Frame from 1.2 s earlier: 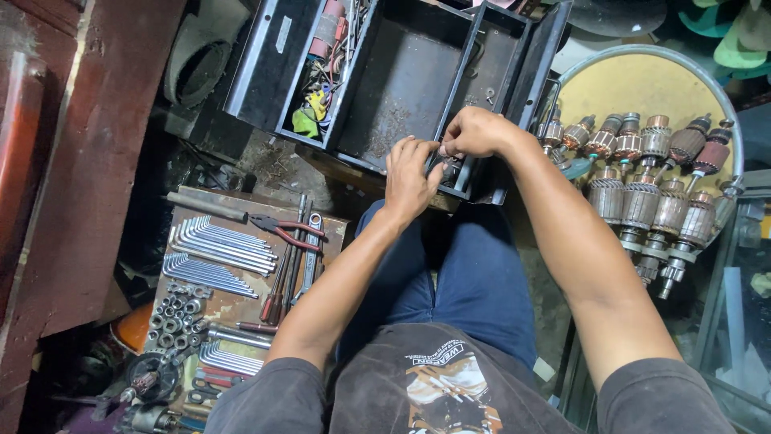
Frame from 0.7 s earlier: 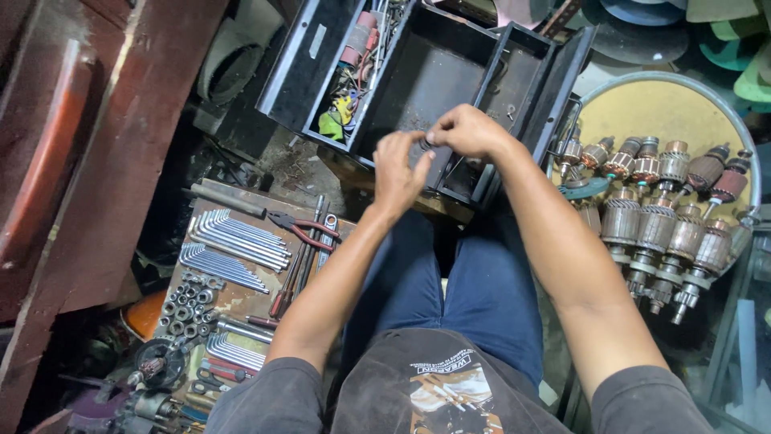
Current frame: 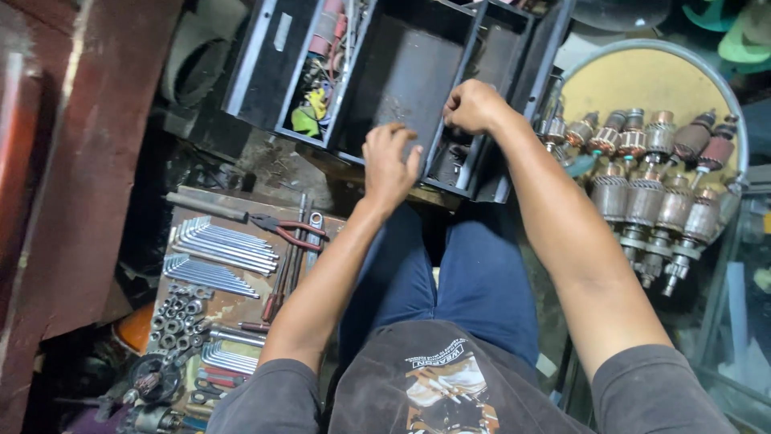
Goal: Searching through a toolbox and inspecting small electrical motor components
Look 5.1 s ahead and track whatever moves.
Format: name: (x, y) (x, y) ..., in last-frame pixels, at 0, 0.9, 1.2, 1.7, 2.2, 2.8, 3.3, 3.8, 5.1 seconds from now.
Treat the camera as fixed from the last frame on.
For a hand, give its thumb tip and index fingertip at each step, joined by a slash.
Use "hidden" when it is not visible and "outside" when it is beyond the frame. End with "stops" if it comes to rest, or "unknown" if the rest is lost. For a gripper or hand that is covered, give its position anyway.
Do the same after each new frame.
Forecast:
flat pale metal strip: hidden hidden (355, 87) (306, 100) (309, 99) (301, 95) stops
left hand: (418, 151)/(414, 135) (425, 141)/(423, 142) (343, 128)/(345, 119) (309, 131)/(308, 123) (305, 136)/(306, 129) (318, 123)/(310, 104) (457, 144)/(452, 127) (468, 158)/(470, 141) (452, 224)/(450, 204)
right hand: (452, 123)/(451, 119) (440, 117)/(439, 107) (370, 93)/(367, 85) (334, 112)/(314, 92) (335, 108)/(315, 88) (359, 88)/(351, 82) (484, 95)/(473, 76) (472, 95)/(466, 91) (460, 257)/(469, 230)

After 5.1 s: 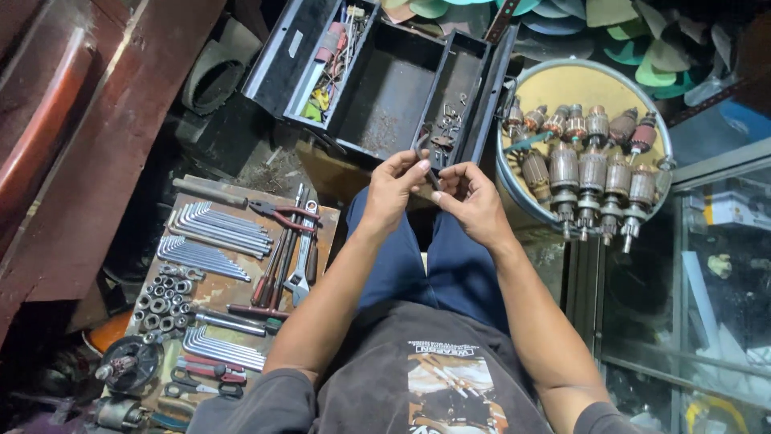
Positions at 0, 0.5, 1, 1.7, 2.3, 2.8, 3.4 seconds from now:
dark L-shaped hex key: (429, 168) (435, 207) (409, 195) (396, 150) (396, 157) (399, 148) hidden
small reddish motor part: (442, 141) (442, 141) (442, 141) hidden hidden hidden (437, 107)
left hand: (428, 165)/(426, 153) (442, 210)/(439, 197) (412, 196)/(408, 182) (398, 155)/(394, 146) (397, 158)/(394, 151) (399, 150)/(397, 144) (418, 138)/(416, 138)
right hand: (437, 198)/(443, 176) (448, 239)/(449, 223) (416, 217)/(415, 202) (425, 144)/(420, 137) (419, 145)/(420, 137) (418, 136)/(428, 136) (444, 106)/(437, 97)

